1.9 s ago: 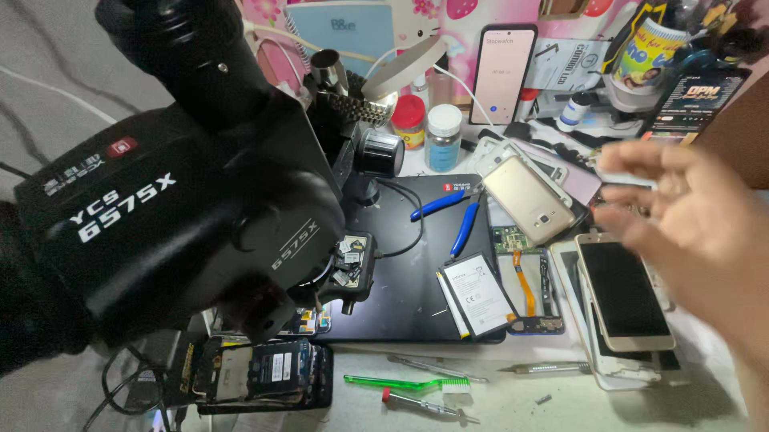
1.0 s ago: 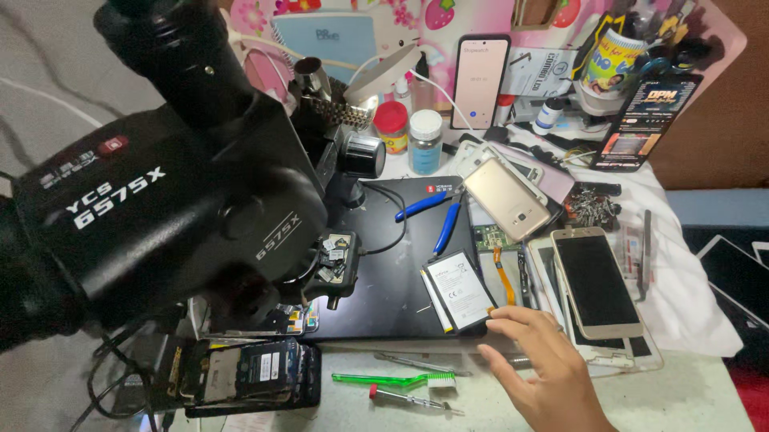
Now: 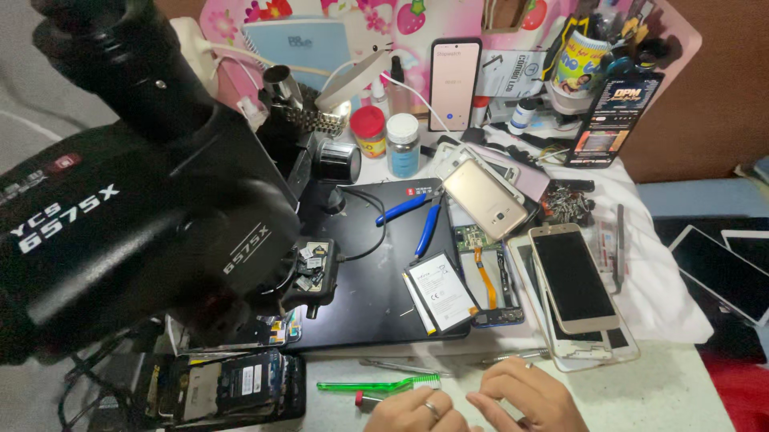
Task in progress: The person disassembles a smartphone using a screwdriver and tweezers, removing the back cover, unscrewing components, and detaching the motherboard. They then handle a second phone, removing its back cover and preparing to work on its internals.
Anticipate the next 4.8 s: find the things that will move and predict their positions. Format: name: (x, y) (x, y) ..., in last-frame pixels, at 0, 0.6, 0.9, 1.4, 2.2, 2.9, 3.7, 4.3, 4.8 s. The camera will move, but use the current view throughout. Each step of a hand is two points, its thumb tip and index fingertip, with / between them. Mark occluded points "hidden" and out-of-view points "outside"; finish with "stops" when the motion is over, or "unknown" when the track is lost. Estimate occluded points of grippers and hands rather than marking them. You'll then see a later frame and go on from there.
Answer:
opened blue smartphone with orange flex cable: (487, 275) (487, 275) (487, 275) (487, 275) (487, 275) (494, 265) (511, 278) (394, 349) (383, 354)
left hand: (454, 415)/(440, 419) (396, 393)/(384, 390) (396, 392)/(382, 392) (401, 394)/(383, 389) (386, 386)/(379, 381) (437, 386)/(433, 377) (427, 385)/(419, 372) (388, 365)/(386, 332) (373, 376)/(368, 344)
right hand: (477, 394)/(488, 389) (425, 313)/(456, 257) (438, 312)/(456, 265) (429, 324)/(434, 282) (343, 300)/(337, 260) (510, 338)/(506, 307) (547, 331)/(544, 305) (456, 394)/(449, 366) (431, 349)/(422, 326)

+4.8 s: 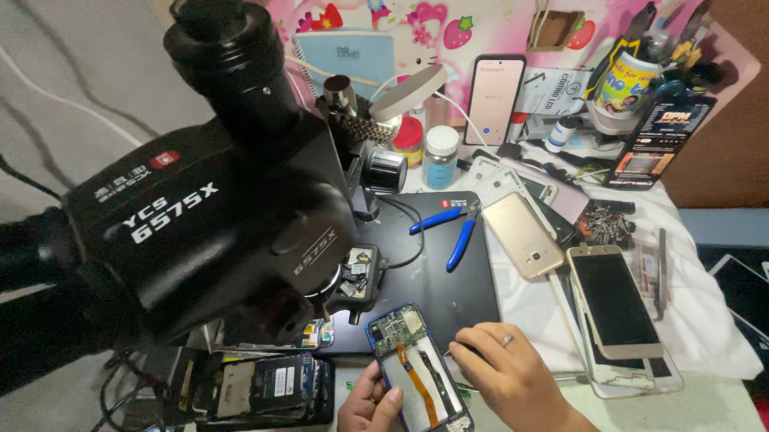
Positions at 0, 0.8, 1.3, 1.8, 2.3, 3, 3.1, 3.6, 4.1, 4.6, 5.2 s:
opened blue smartphone with orange flex cable: (418, 370) (452, 371) (462, 379) (464, 384) (461, 382) (459, 382) (460, 383) (399, 384) (364, 389) (418, 395) (446, 388)
left hand: (397, 390)/(391, 357) (427, 389)/(427, 348) (441, 395)/(441, 354) (444, 404)/(448, 361) (442, 398)/(444, 366) (450, 401)/(439, 363) (450, 401)/(439, 363) (384, 386)/(373, 352) (349, 391)/(338, 356) (405, 408)/(391, 372) (433, 404)/(419, 367)
right hand: (463, 367)/(455, 343) (613, 223)/(615, 218) (507, 361)/(495, 346) (463, 379)/(468, 360) (464, 423)/(471, 416) (480, 419)/(481, 402) (483, 416)/(481, 400) (514, 390)/(507, 373) (448, 410)/(451, 396) (472, 406)/(480, 390) (667, 277)/(686, 276)

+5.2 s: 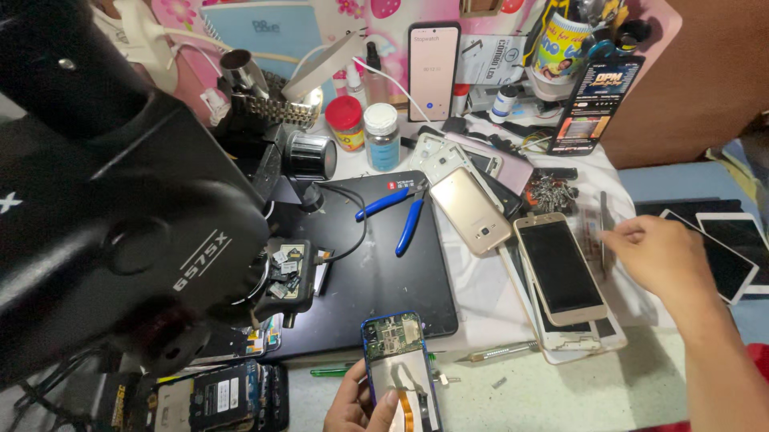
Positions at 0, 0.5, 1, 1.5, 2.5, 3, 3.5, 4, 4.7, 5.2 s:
curved metal tweezers: (604, 232) (649, 246) (520, 330) (476, 376) (465, 387) (477, 379) (458, 383) (490, 351) (446, 384) (427, 379)
left hand: (391, 394)/(375, 358) (390, 392)/(380, 353) (390, 386)/(379, 349) (392, 389)/(372, 346) (391, 384)/(393, 392) (386, 380)/(389, 392) (382, 376)/(389, 391) (383, 376)/(387, 381) (396, 380)/(391, 382) (398, 382)/(391, 384)
right hand: (603, 238)/(620, 235) (636, 241)/(638, 234) (488, 345)/(497, 328) (449, 361)/(455, 343) (444, 372)/(454, 359) (447, 362)/(453, 346) (441, 370)/(446, 356) (462, 349)/(461, 338) (455, 386)/(442, 372) (455, 401)/(439, 379)

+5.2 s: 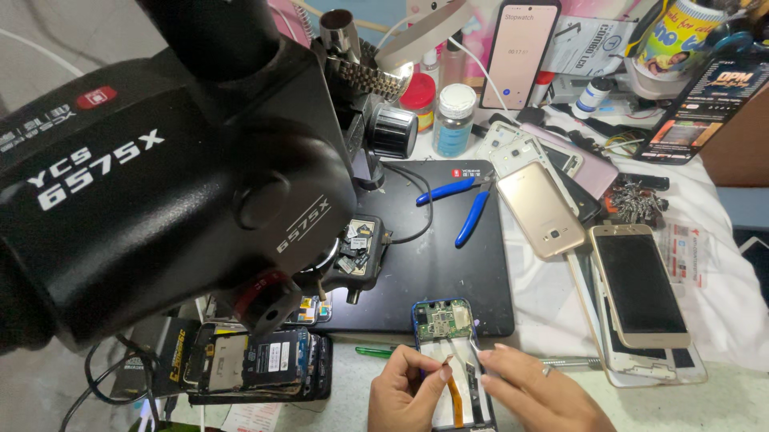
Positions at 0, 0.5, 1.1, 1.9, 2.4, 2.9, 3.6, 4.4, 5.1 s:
opened blue smartphone with orange flex cable: (453, 366) (453, 365) (453, 365) (454, 363) (455, 367) (455, 365) (454, 365) (456, 365) (461, 339)
curved metal tweezers: (493, 374) (518, 378) (546, 350) (548, 319) (550, 308) (558, 368) (552, 381) (561, 366) (559, 318)
left hand: (444, 369)/(436, 370) (445, 368)/(437, 372) (450, 374)/(439, 376) (451, 377)/(438, 377) (452, 378)/(440, 379) (452, 373)/(440, 375) (451, 374)/(439, 377) (451, 373)/(440, 374) (460, 342)/(447, 345)
right hand: (508, 400)/(494, 376) (512, 381)/(504, 364) (503, 331)/(506, 313) (505, 314)/(500, 303) (512, 303)/(507, 296) (512, 350)/(513, 333) (509, 364)/(512, 346) (519, 353)/(516, 340) (532, 310)/(526, 303)

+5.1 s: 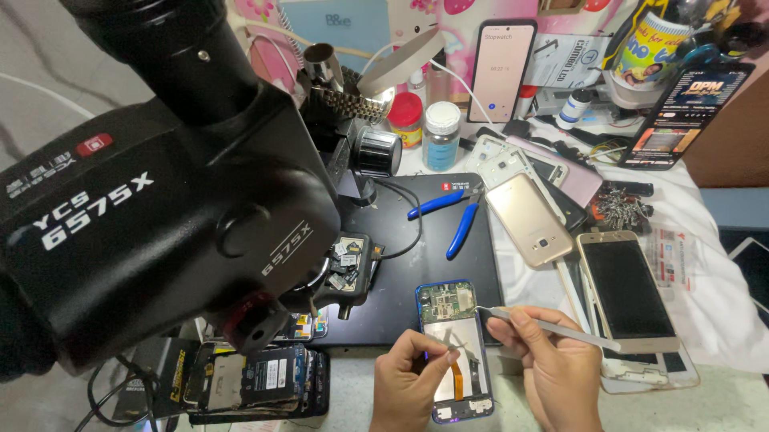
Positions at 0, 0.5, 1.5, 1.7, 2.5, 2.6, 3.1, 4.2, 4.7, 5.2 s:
opened blue smartphone with orange flex cable: (454, 350) (453, 349) (464, 345) (468, 342) (466, 343) (466, 343) (463, 343) stops
curved metal tweezers: (549, 326) (557, 330) (568, 309) (565, 310) (542, 346) (542, 342) (556, 327) (561, 363) (556, 364) (536, 357)
left hand: (453, 353)/(441, 356) (453, 355)/(445, 355) (467, 341)/(440, 308) (472, 338)/(443, 309) (468, 340)/(436, 309) (468, 340)/(436, 309) (468, 339)/(429, 307) (466, 339)/(427, 304) (467, 339)/(427, 304) (465, 338)/(408, 297)
right hand: (522, 319)/(516, 313) (525, 322)/(524, 307) (526, 296)/(528, 286) (524, 294)/(529, 285) (504, 307)/(517, 301) (505, 306)/(520, 299) (514, 309)/(525, 296) (522, 340)/(530, 324) (520, 341)/(525, 328) (513, 348)/(515, 335)

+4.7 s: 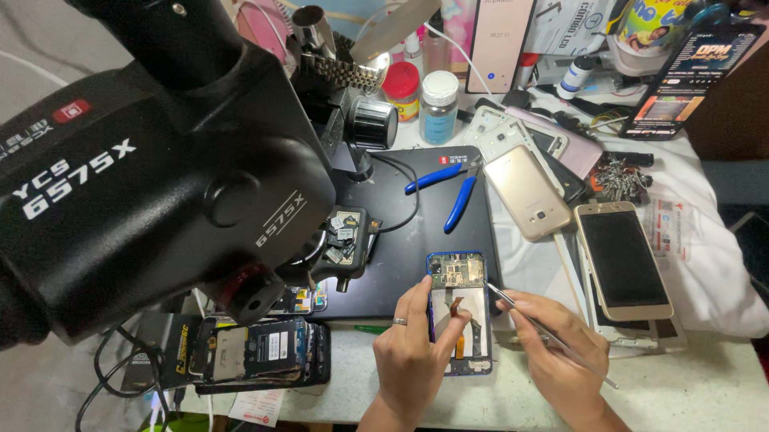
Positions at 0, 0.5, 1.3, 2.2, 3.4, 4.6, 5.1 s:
opened blue smartphone with orange flex cable: (459, 313) (456, 313) (458, 314) (457, 313) (471, 329) (441, 345) (448, 352)
curved metal tweezers: (552, 335) (532, 329) (516, 297) (501, 326) (532, 299) (486, 331) hidden
left hand: (464, 313)/(424, 279) (462, 312)/(405, 272) (466, 316)/(411, 276) (461, 313)/(407, 274) (457, 322)/(439, 283) (450, 350)/(406, 291) (452, 419)/(410, 290)
right hand: (516, 313)/(521, 300) (509, 321)/(511, 308) (481, 284)/(483, 271) (465, 318)/(467, 303) (500, 313)/(494, 293) (463, 341)/(459, 323) (534, 288)/(526, 249)

